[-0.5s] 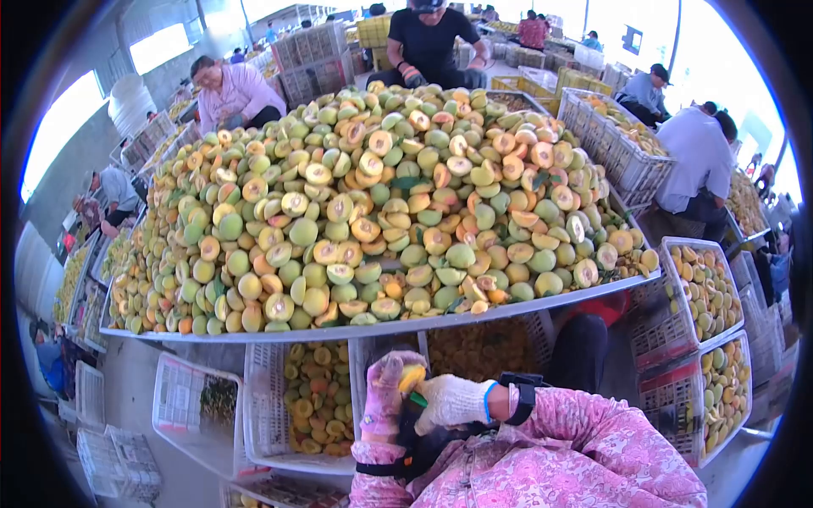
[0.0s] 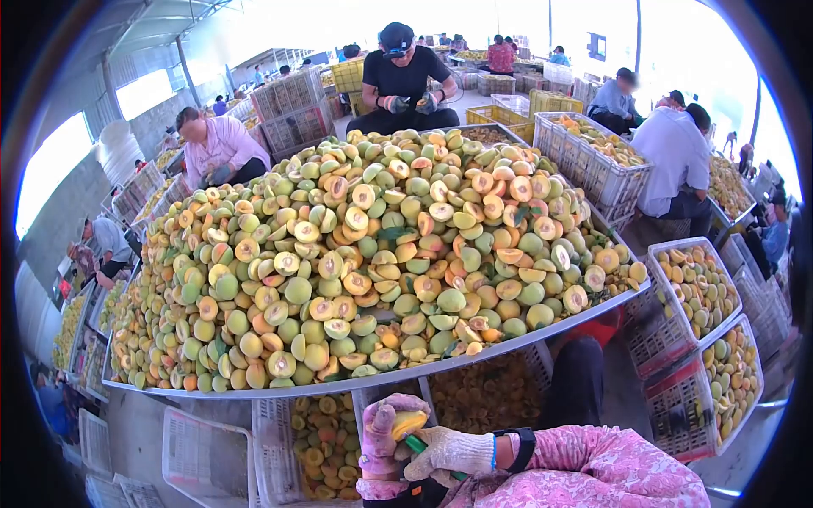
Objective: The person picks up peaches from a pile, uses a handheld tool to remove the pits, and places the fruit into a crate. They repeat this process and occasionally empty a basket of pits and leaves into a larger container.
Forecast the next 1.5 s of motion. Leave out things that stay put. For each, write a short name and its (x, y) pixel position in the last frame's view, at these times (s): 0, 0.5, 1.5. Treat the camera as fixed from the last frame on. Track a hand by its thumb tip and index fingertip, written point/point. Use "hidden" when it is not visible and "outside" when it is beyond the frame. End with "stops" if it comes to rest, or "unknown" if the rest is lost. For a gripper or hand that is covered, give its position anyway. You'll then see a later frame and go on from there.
yellow peach half: (408, 423) (432, 407) (432, 407)
green-handled pitting tool: (420, 447) (447, 431) (458, 426)
left hand: (383, 411)/(417, 408) (413, 390)/(434, 390) (432, 414)/(439, 390)
right hand: (408, 472)/(408, 461) (451, 450)/(450, 426) (456, 456)/(447, 439)

